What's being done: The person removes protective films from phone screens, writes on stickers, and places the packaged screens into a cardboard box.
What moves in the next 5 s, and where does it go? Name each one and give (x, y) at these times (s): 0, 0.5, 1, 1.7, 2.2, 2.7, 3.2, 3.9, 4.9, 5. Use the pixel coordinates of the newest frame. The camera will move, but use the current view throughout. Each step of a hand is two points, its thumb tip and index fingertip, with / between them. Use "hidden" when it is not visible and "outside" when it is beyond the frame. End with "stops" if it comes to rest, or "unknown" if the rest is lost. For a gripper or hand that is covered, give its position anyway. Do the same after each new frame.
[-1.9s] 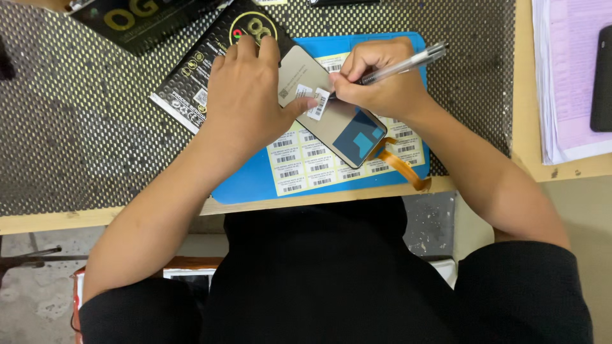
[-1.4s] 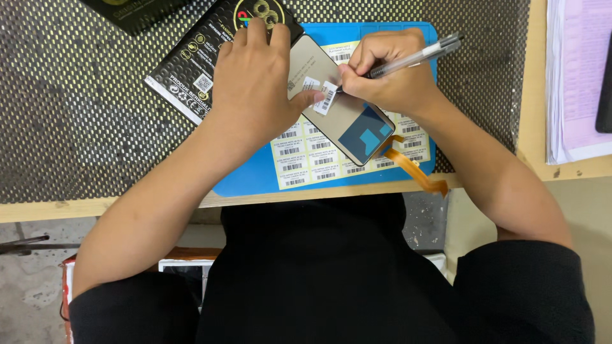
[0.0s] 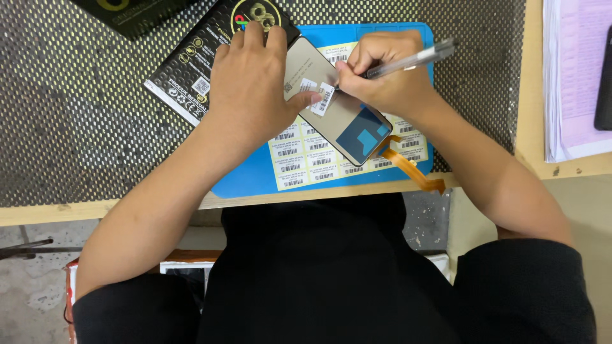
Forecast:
phone screen with orange flex cable: (336, 102) (336, 105) (337, 109) (380, 58) outside outside hidden hidden hidden hidden
black OG screen sleeve: (203, 63) (206, 51) (201, 41) (247, 24) (288, 27) (298, 46) (294, 37) outside hidden hidden
clear pen with black grip: (402, 63) (373, 40) (430, 63) stops
black OG screen sleeve: hidden hidden outside outside outside outside outside outside outside (327, 9)
left hand: (319, 99)/(275, 51) (323, 131)/(318, 29) (320, 144)/(323, 38) (289, 26)/outside (328, 55)/outside (356, 69)/outside (353, 74)/outside outside (340, 62)/outside (333, 61)/outside
right hand: (335, 63)/(360, 81) (362, 53)/(379, 37) (335, 101)/(340, 74) (382, 49)/(371, 18) outside outside (353, 49)/(353, 7) outside (329, 115)/(330, 56) (353, 100)/(371, 26)

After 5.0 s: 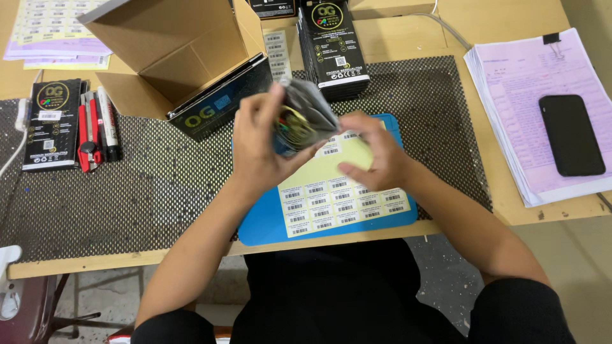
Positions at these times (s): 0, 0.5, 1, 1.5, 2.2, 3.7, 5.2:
black OG screen sleeve: (302, 117) (316, 130) (269, 136) (280, 138) stops
phone screen with orange flex cable: hidden (345, 103) (376, 113) (319, 96) (348, 107) (371, 93) (353, 102)
left hand: (318, 142)/(279, 86) (323, 149)/(323, 100) (320, 143)/(318, 109) (303, 128)/(306, 110) (336, 161)/(335, 180) (330, 151)/(345, 146) (342, 188)/(347, 179)
right hand: (336, 165)/(338, 121) (351, 122)/(356, 133) (413, 70)/(403, 74) (336, 145)/(325, 132) (364, 133)/(356, 120) (394, 97)/(389, 90) (373, 112)/(367, 98)

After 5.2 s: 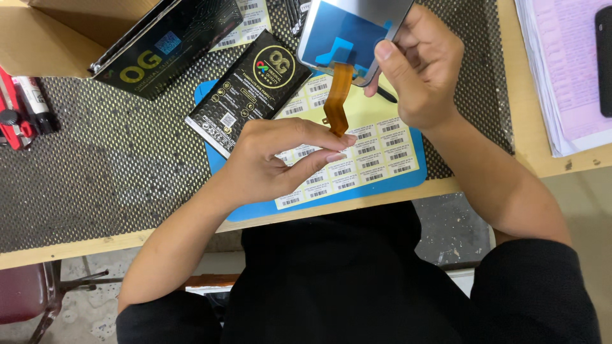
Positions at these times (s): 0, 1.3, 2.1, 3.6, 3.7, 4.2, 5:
phone screen with orange flex cable: (352, 31) (295, 92) (301, 13) outside outside outside outside
clear printed protective film: hidden hidden (301, 13) (338, 69) (335, 71) (307, 105) (305, 58)
left hand: (339, 159)/(345, 148) (330, 139)/(316, 126) (239, 64)/(244, 58) (271, 84)/(240, 43) (269, 87)/(243, 46) (274, 86)/(234, 30) (255, 62)/(218, 13)
right hand: (381, 45)/(371, 23) (328, 109)/(306, 115) outside (453, 33)/(445, 19) (453, 44)/(443, 30) (384, 123)/(382, 114) (379, 70)/(381, 80)

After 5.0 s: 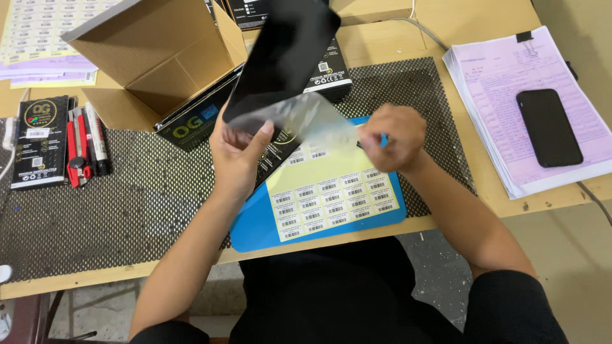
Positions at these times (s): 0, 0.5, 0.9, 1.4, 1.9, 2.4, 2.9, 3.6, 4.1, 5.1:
phone screen with orange flex cable: (282, 62) (326, 139) (329, 144) (325, 149) (322, 118) (306, 91) (321, 94) (324, 96) (337, 112) (270, 105)
clear printed protective film: (306, 122) (325, 124) (328, 126) (325, 130) (326, 116) (306, 91) (321, 94) (324, 96) (337, 112) hidden
left hand: (272, 123)/(250, 94) (290, 150)/(296, 137) (279, 126)/(284, 153) (272, 125)/(286, 140) (260, 117)/(255, 146) (252, 120)/(278, 107) (282, 128)/(305, 121) (283, 134)/(295, 110) (271, 126)/(293, 114) (276, 128)/(271, 104)
right hand: (359, 130)/(361, 137) (385, 87)/(381, 101) (401, 94)/(400, 109) (396, 104)/(393, 117) (400, 99)/(396, 106) (417, 67)/(408, 81) (315, 159)/(298, 139) (360, 94)/(365, 53) (363, 84)/(376, 76) (313, 155)/(313, 150)

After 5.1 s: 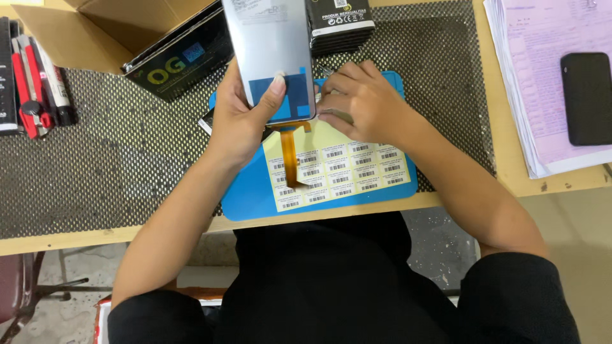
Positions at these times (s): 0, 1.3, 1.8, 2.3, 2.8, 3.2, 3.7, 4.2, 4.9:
clear pen with black grip: (323, 88) (323, 88) (335, 85) (346, 82) (357, 79) (354, 84) (399, 71) (366, 106) (361, 104)
phone screen with orange flex cable: (273, 48) (295, 41) (330, 84) (338, 81) (312, 109) (306, 95) (323, 122) (321, 138) (320, 137)
small white barcode sticker: hidden (338, 97) (350, 86) (339, 84) (312, 107) (306, 91) (319, 122) (311, 134) (311, 135)
left hand: (280, 80)/(273, 47) (306, 90)/(302, 70) (331, 125)/(336, 104) (334, 124)/(336, 94) (300, 87)/(309, 76) (289, 81)/(307, 87) (300, 93)/(299, 111) (286, 122)/(272, 99) (293, 121)/(274, 99)
right hand: (318, 116)/(319, 110) (347, 95)/(347, 91) (353, 86)/(357, 51) (335, 89)/(390, 40) (338, 97)/(337, 66) (366, 112)/(364, 94) (359, 88)/(360, 82) (322, 118)/(334, 118) (316, 111)/(335, 122)

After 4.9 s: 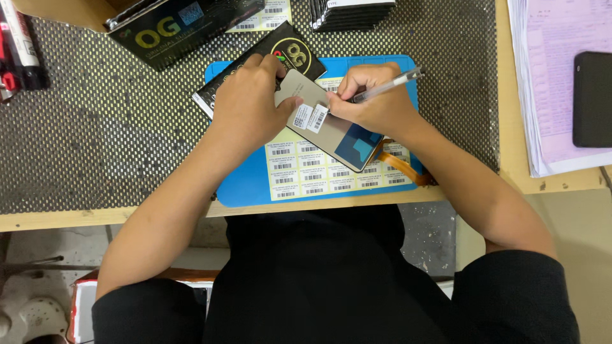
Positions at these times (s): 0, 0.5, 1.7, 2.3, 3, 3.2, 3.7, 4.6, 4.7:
clear pen with black grip: (382, 88) (384, 87) (365, 52) (380, 62) (402, 77) stops
black OG screen sleeve: (268, 63) (268, 63) (268, 63) (268, 63) (320, 68) (363, 74) (336, 54) outside outside
phone screen with orange flex cable: (327, 121) (328, 121) (334, 127) (347, 91) outside outside (347, 16) hidden hidden
black OG screen sleeve: (352, 4) (352, 4) (352, 4) (352, 4) (352, 4) (352, 4) (352, 4) outside outside
small white barcode sticker: (318, 118) (318, 118) (318, 118) (332, 83) outside outside hidden hidden hidden
left hand: (299, 102)/(280, 77) (299, 101)/(280, 77) (320, 156)/(324, 82) (325, 127)/(339, 26) (327, 86)/(295, 21) (351, 110)/(324, 15) (335, 81)/(302, 3) outside outside
right hand: (325, 93)/(346, 107) (326, 94)/(347, 105) (360, 76)/(373, 58) (361, 79)/(347, 38) (443, 12)/outside outside (369, 54)/(365, 26) outside (394, 2)/outside

